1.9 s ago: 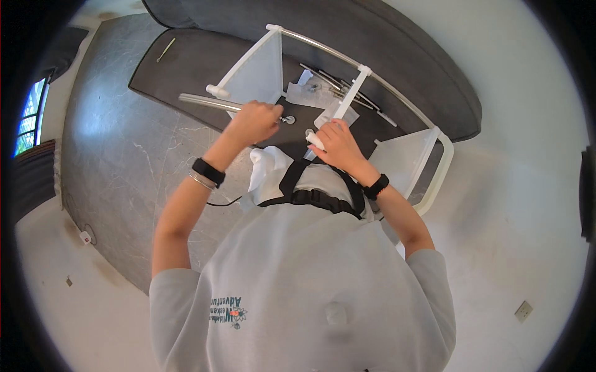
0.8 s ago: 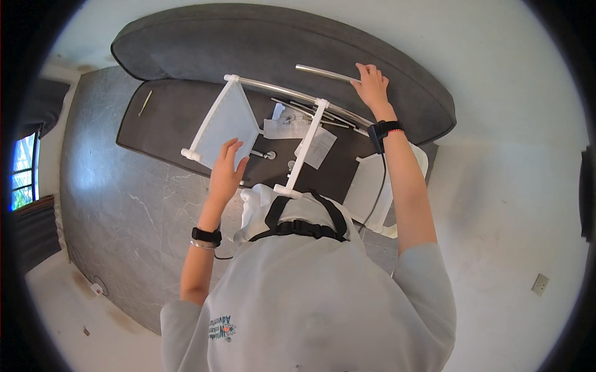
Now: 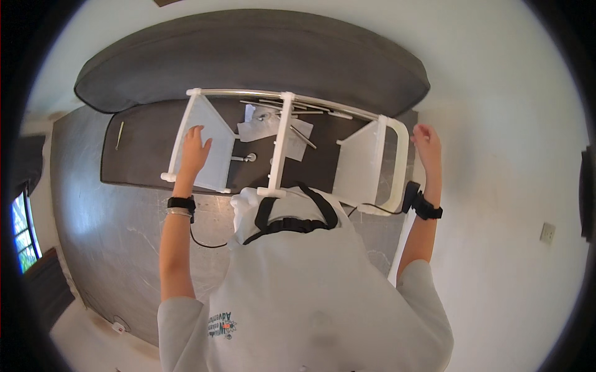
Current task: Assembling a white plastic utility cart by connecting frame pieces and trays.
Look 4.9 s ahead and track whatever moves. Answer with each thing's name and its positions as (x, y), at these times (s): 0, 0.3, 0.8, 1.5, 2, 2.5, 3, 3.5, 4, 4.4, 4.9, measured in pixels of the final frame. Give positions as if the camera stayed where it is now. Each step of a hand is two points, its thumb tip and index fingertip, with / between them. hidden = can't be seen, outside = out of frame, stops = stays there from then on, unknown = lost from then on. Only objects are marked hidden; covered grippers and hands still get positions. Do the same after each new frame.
two joined white cart trays: (237, 142) (237, 142) (237, 142) (237, 142) (237, 142) (242, 143) (240, 142) (233, 140) (234, 131) (240, 125) (241, 125)
white U-shaped handle: (401, 166) (401, 166) (401, 166) (401, 166) (401, 166) (402, 168) (401, 165) (393, 165) (385, 167) stops
left hand: (209, 140)/(203, 126) (249, 142)/(246, 128) (266, 149)/(265, 138) (269, 167)/(267, 158) (206, 135)/(197, 119) (185, 148)/(176, 150) (180, 148)/(171, 151) (178, 155)/(171, 157) (237, 134)/(225, 124) (282, 111)/(270, 97) (275, 117)/(269, 111)
right hand: (413, 130)/(416, 128) (413, 124)/(409, 122) (362, 100)/(357, 102) (353, 102)/(349, 111) (401, 179)/(409, 179) (394, 171)/(400, 174) (394, 171)/(397, 173) (383, 172)/(384, 173) (373, 174)/(377, 176) (368, 179)/(373, 182) (369, 179)/(374, 180)

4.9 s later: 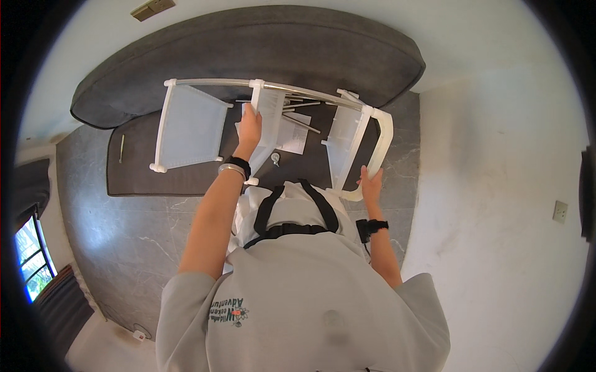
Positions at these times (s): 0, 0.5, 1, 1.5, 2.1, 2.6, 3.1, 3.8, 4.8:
steel cart post tube: (314, 94) (307, 98) (318, 102) (328, 123) (315, 123) (323, 113) (317, 117) (323, 153) (330, 170)
two joined white cart trays: (225, 127) (219, 130) (216, 130) (219, 136) (224, 139) (215, 146) (221, 139) (218, 136) (235, 95)
white top cart tray: (346, 142) (337, 149) (348, 118) (356, 117) (366, 114) (356, 139) (372, 128) (364, 137) (363, 141)
white U-shaped handle: (379, 154) (385, 146) (387, 148) (396, 160) (408, 146) (393, 182) (392, 190) hidden hidden
left hand: (259, 114)/(251, 109) (259, 124)/(252, 119) (260, 126)/(251, 113) (269, 123)/(274, 106) (273, 131)/(270, 110) (247, 127)/(244, 113) (260, 113)/(260, 97) (264, 118)/(260, 100) (319, 173)/(317, 162)
right hand: (365, 168)/(371, 168) (314, 103)/(318, 85) (270, 104)/(275, 99) (275, 128)/(280, 123) (280, 137)/(288, 132) (298, 118)/(308, 114) (301, 128)/(311, 125) (312, 153)/(319, 148) (328, 184)/(332, 167)

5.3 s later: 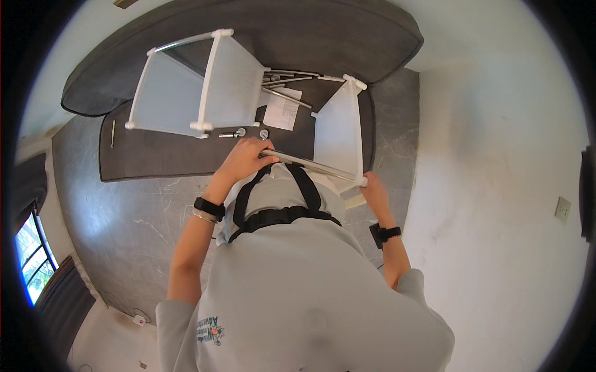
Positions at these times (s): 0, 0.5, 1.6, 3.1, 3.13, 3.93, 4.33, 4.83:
steel cart post tube: (309, 165) (283, 127) (243, 140) (275, 62) stops
white top cart tray: (339, 135) (336, 125) (341, 127) (326, 132) (326, 133) (324, 134) stops
white U-shaped handle: (356, 199) (366, 164) (379, 159) (348, 155) (348, 156) (345, 157) (346, 158) (350, 155)
left hand: (276, 160)/(270, 153) (321, 131)/(325, 121) (297, 132)/(286, 128) (318, 134)/(323, 120) (319, 136)/(323, 120) (329, 138)/(317, 107) (326, 137)/(305, 105) (323, 129)/(303, 109)
right hand: (360, 187)/(364, 177) (360, 119)/(365, 118) (374, 117)/(378, 116) (340, 123)/(342, 120) (340, 124)/(342, 121) (333, 124)/(335, 119) (330, 124)/(332, 119) (325, 120)/(327, 114)

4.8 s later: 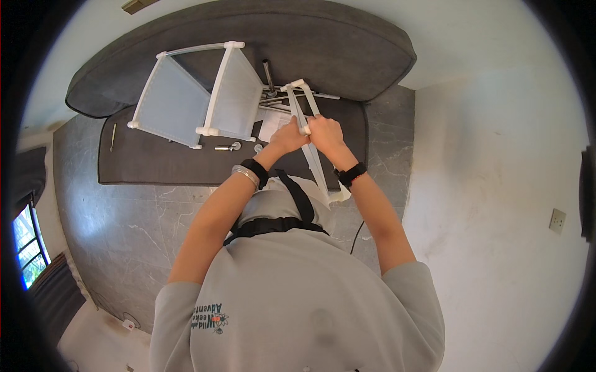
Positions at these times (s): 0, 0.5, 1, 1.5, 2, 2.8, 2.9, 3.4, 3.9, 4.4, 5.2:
white top cart tray: (308, 146) (307, 145) (344, 136) (396, 68) (300, 21) (302, 0) outside outside (288, 2) (273, 15) (264, 23)
white U-shaped handle: (335, 166) (334, 167) (383, 180) (402, 173) (302, 112) (296, 92) (299, 88) (302, 77) (282, 83) (255, 90) (241, 83)
left hand: (310, 141)/(293, 122) (310, 146)/(296, 123) (330, 155)/(325, 126) (356, 174)/(375, 131) (286, 88)/(272, 67) (290, 48)/(285, 17) (296, 43)/(295, 10) (298, 32)/outside (263, 10)/outside (276, 23)/(257, 18) (242, 32)/(226, 29)
right hand: (312, 132)/(314, 127) (315, 131)/(316, 124) (383, 143)/(384, 138) (442, 157)/(453, 147) (305, 79)/(313, 67) (290, 61)/(300, 53) (300, 56)/(315, 47) (329, 33)/(303, 46) (292, 40)/(268, 54) (257, 55)/(247, 73) (224, 67)/(226, 84)

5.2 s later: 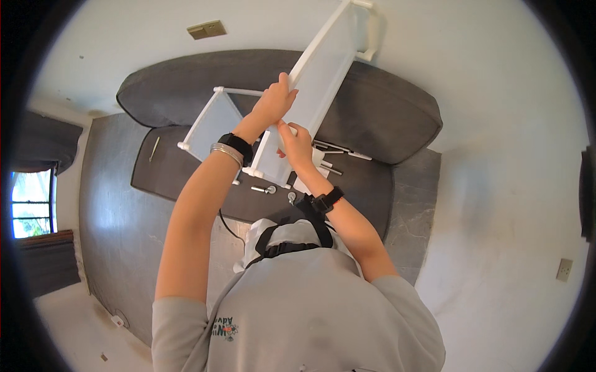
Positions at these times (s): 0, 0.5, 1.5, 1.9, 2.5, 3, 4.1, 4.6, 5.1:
white top cart tray: (315, 88) (304, 90) (326, 103) (328, 102) (325, 102) (323, 103) (324, 112) (320, 113) (287, 145)
white U-shaped handle: (291, 138) (281, 149) (368, 204) (393, 215) (384, 211) (389, 195) hidden (378, 225) (365, 208)
left hand: (296, 92)/(282, 86) (285, 96)/(271, 91) (298, 105)/(284, 105) (298, 105)/(287, 106) (292, 112)/(279, 109) (286, 112)/(278, 113) (293, 155)/(278, 135) (286, 162)/(268, 127) (227, 147)/(230, 112)
right hand: (279, 121)/(277, 136) (277, 134)/(275, 146) (318, 237)/(332, 230) (359, 256)/(373, 253) (375, 205)/(386, 193) (365, 176)/(370, 164) unknown

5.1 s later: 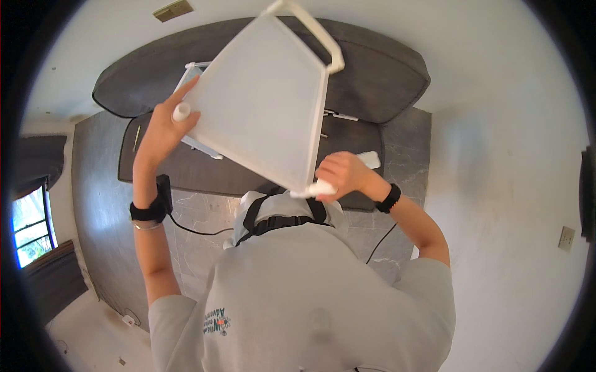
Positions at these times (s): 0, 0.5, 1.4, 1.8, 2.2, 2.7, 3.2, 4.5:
white top cart tray: (261, 104) (269, 131) (279, 126) (289, 126) (293, 128) (299, 132) (307, 137) (298, 133)
white U-shaped handle: (354, 166) (340, 198) (344, 211) (345, 211) (346, 218) (347, 219) (348, 219) (355, 144)
left hand: (197, 115)/(197, 79) (217, 112)/(226, 83) (236, 108)/(242, 78) (244, 103)/(257, 68) (255, 102)/(265, 69) (264, 98)/(276, 63) (295, 96)/(295, 71) (262, 123)/(260, 72)
right hand: (320, 192)/(327, 174) (315, 218)/(320, 199) (324, 218)/(331, 203) (326, 225)/(334, 208) (328, 223)/(335, 209) (332, 228)/(337, 213) (334, 231)/(340, 215) (376, 137)/(386, 144)

